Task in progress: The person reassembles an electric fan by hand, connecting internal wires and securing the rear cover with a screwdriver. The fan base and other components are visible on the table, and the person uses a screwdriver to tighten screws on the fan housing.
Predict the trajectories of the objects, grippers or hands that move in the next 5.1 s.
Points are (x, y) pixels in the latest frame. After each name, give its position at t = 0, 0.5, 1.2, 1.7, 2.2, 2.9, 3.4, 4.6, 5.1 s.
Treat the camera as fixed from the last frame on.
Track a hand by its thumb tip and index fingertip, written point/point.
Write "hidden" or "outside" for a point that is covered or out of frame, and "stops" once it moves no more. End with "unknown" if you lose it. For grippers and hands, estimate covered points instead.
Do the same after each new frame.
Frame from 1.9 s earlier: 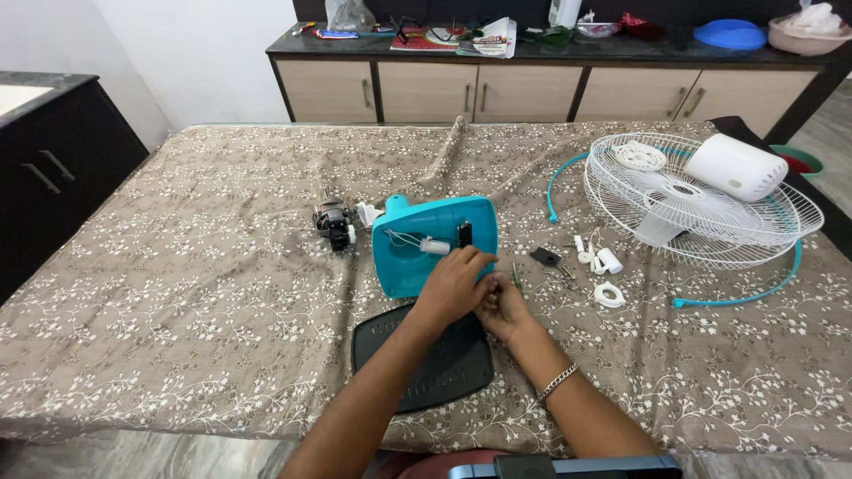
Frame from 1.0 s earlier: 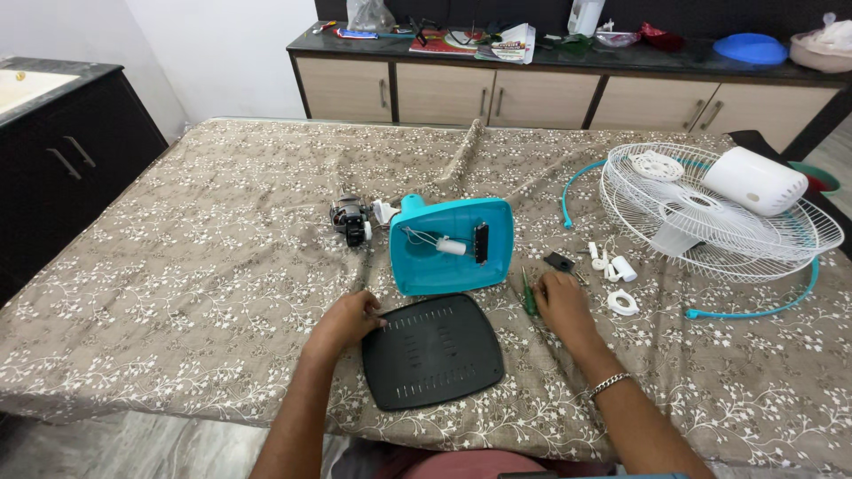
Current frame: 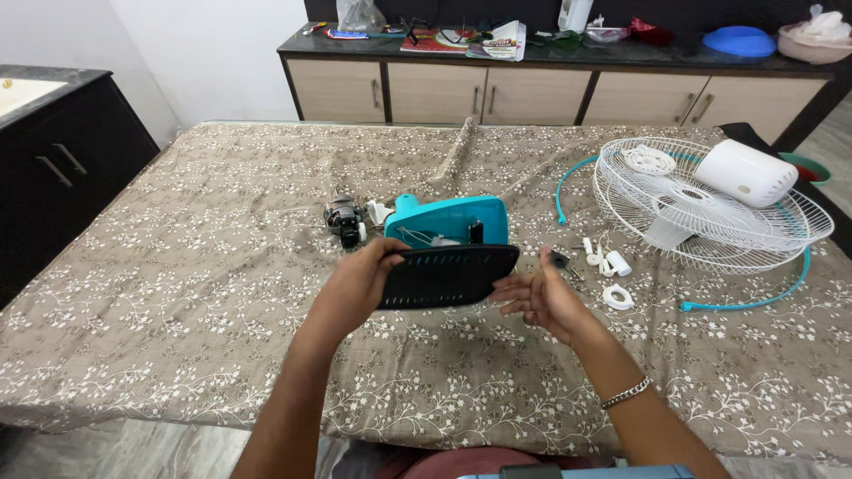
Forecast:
black plastic base cover: (442, 277) (464, 211) (448, 244) (446, 245) (445, 246) (440, 247) (442, 248) stops
left hand: (399, 259)/(401, 249) (395, 250)/(382, 217) (396, 270)/(384, 256) (396, 269)/(376, 253) (379, 227)/(388, 219) (385, 216)/(388, 214) (415, 284)/(393, 249) (415, 226)/(383, 194) (489, 222)/(464, 193)
right hand: (552, 252)/(504, 290) (532, 234)/(522, 226) (500, 258)/(512, 230) (500, 249)/(516, 231) (500, 230)/(496, 225) (490, 207)/(489, 202) (479, 286)/(490, 235) (548, 286)/(546, 279) (556, 286)/(553, 284)

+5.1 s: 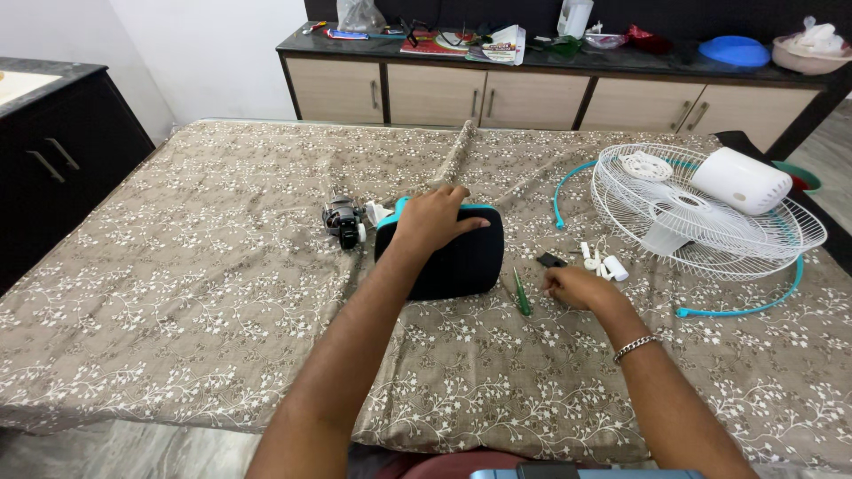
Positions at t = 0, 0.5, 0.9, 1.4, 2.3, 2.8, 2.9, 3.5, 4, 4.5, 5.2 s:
green screwdriver: (520, 294) (520, 294) (520, 294) (520, 294) (525, 279) (524, 213) (529, 217) (514, 246) (505, 249) (505, 247) (502, 235)
small metal screw: hidden (526, 253) (491, 221) (492, 222) (491, 218) (490, 216) (490, 216) hidden hidden hidden hidden
left hand: (487, 227)/(463, 197) (486, 224)/(465, 207) (484, 223)/(461, 209) (485, 225)/(461, 209) (494, 232)/(490, 217) stops
right hand: (552, 292)/(549, 289) (527, 248)/(527, 246) (500, 226)/(493, 221) (497, 222)/(501, 221) (519, 278)/(524, 276) (531, 222)/(533, 218) (525, 220)/(531, 212) (507, 249)/(514, 236) (501, 255)/(506, 243) (500, 253)/(505, 241) (504, 249)/(496, 237)

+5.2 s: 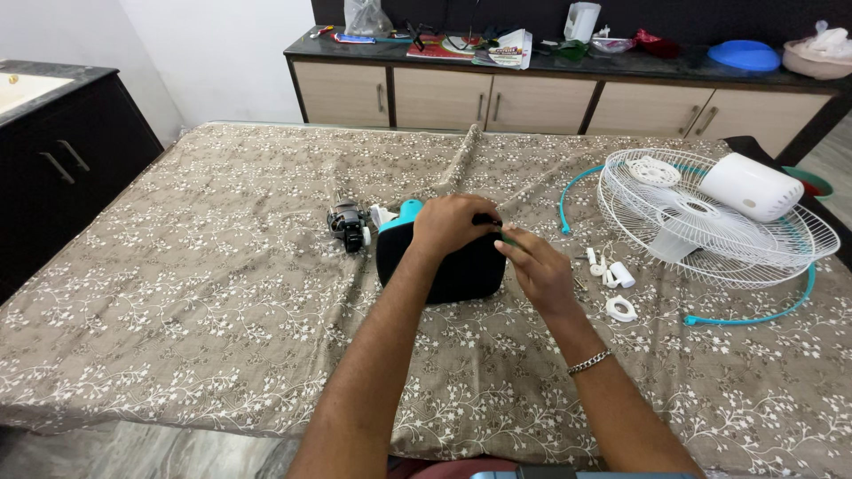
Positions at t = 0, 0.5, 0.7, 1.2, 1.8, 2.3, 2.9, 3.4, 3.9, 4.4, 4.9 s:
green screwdriver: (507, 239) (504, 235) (503, 234) (505, 237) (512, 236) (509, 237) (513, 239) (509, 237) (504, 238) (530, 245) (556, 271)
right hand: (509, 252)/(502, 240) (506, 257)/(499, 247) (512, 258)/(500, 249) (505, 263)/(496, 252) (520, 256)/(516, 240) (514, 258)/(507, 244) (516, 257)/(511, 249) (513, 254)/(509, 243) (513, 260)/(501, 254) (513, 250)/(529, 238) (536, 279)/(543, 278)

